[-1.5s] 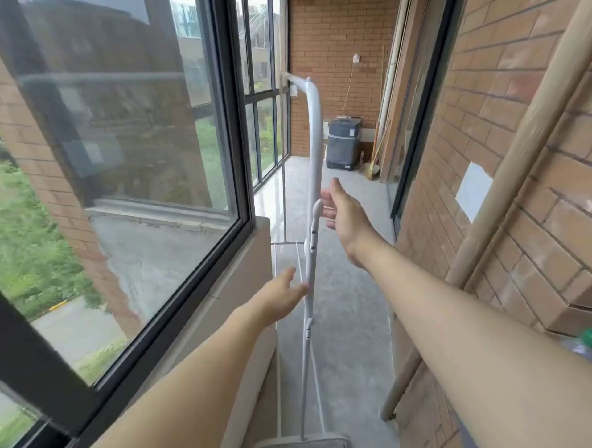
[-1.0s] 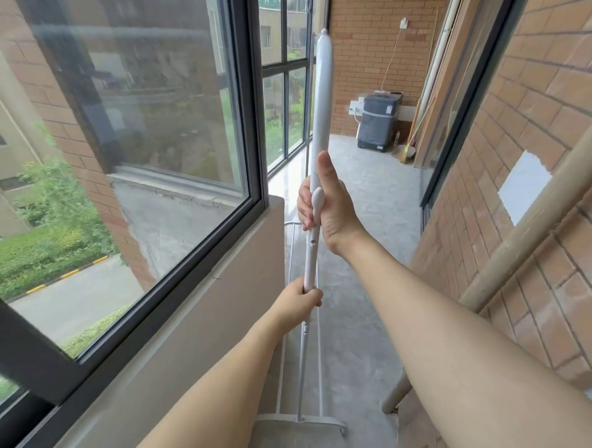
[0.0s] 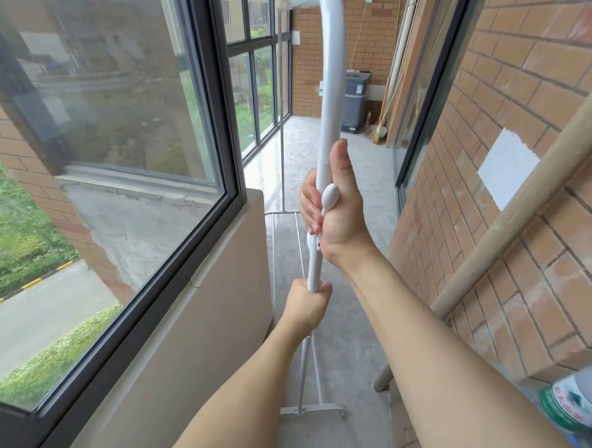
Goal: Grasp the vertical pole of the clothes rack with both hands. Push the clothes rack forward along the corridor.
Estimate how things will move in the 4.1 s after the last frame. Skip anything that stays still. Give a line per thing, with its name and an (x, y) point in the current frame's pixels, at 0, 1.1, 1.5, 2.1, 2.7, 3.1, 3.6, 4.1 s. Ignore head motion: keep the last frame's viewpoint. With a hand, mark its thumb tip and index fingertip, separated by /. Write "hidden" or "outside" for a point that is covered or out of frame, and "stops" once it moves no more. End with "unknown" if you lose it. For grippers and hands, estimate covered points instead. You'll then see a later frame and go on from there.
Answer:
white metal clothes rack: (315, 260) (326, 240) (335, 219) (346, 187) (332, 159) (343, 139) (349, 128) (340, 114)
left hand: (324, 289)/(310, 300) (333, 272)/(322, 279) (341, 251)/(330, 255) (352, 216)/(342, 218) (337, 185)/(328, 183) (348, 166)/(341, 164) (353, 151)/(350, 152) (342, 136)/(338, 134)
right hand: (334, 144)/(322, 204) (347, 109)/(334, 175) (363, 90)/(348, 151) (375, 66)/(364, 118) (348, 50)/(341, 91) (363, 42)/(358, 79) (370, 37)/(365, 72) (357, 32)/(352, 60)

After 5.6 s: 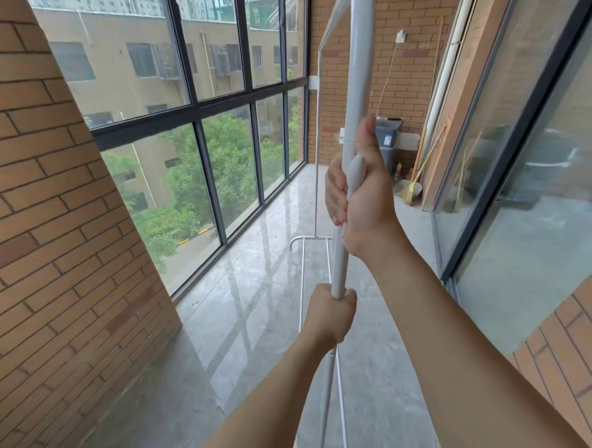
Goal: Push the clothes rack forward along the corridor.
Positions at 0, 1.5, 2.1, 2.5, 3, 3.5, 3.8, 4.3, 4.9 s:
white metal clothes rack: (339, 262) (307, 156) (302, 141) (309, 132) (300, 124) (297, 117) (304, 112) (303, 108) (298, 102)
left hand: (347, 297)/(335, 305) (315, 190)/(307, 191) (309, 171)/(303, 171) (315, 161)/(311, 163) (306, 152)/(301, 151) (303, 143)/(298, 143) (309, 136)/(304, 136) (308, 130)/(303, 130) (302, 123)/(298, 123)
right hand: (360, 121)/(355, 183) (310, 75)/(312, 108) (305, 72)/(306, 100) (312, 70)/(313, 95) (303, 67)/(301, 90) (301, 66)/(298, 86) (307, 64)/(305, 83) (305, 63)/(305, 81) (300, 63)/(300, 78)

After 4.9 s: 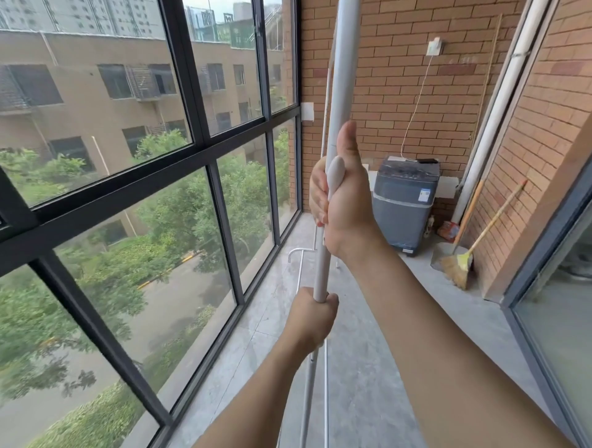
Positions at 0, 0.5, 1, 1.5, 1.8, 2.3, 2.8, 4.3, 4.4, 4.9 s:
white metal clothes rack: (322, 265) (332, 223) (311, 191) (302, 174) (308, 165) (308, 155) (298, 146) (282, 135) (281, 136) (274, 139)
left hand: (331, 300)/(320, 314) (337, 260)/(330, 264) (321, 227)/(311, 231) (311, 208)/(302, 210) (315, 197)/(307, 196) (315, 184)/(308, 185) (307, 174)/(299, 175) (290, 159)/(284, 159) (289, 159)/(283, 159) (282, 162)/(276, 161)
right hand: (343, 127)/(335, 189) (340, 112)/(335, 159) (316, 97)/(318, 134) (305, 94)/(307, 125) (310, 92)/(312, 120) (309, 88)/(311, 113) (298, 87)/(301, 110) (281, 88)/(285, 106) (281, 90)/(284, 108) (272, 96)/(274, 113)

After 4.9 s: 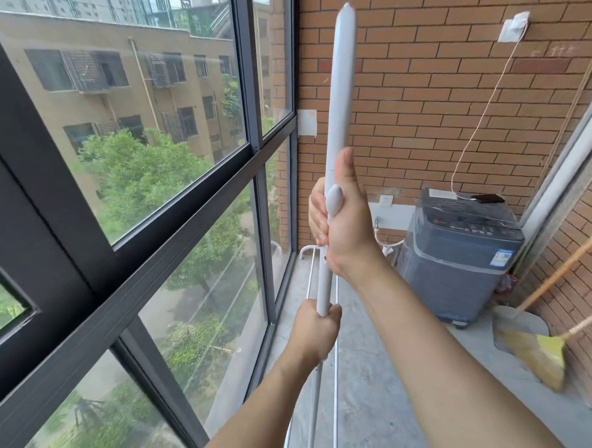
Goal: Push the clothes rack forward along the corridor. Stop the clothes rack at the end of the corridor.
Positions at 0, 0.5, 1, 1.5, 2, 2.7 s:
white metal clothes rack: (324, 282) (302, 297) (296, 298) (294, 299) (283, 299) (283, 300)
left hand: (333, 312)/(320, 324) (314, 322)/(301, 335) (310, 322)/(297, 337) (309, 320)/(293, 335) (303, 328)/(293, 339) (303, 330)/(297, 341)
right hand: (338, 151)/(335, 207) (311, 174)/(304, 227) (303, 180)/(295, 235) (297, 191)/(288, 240) (278, 197)/(272, 246) (280, 203)/(270, 247)

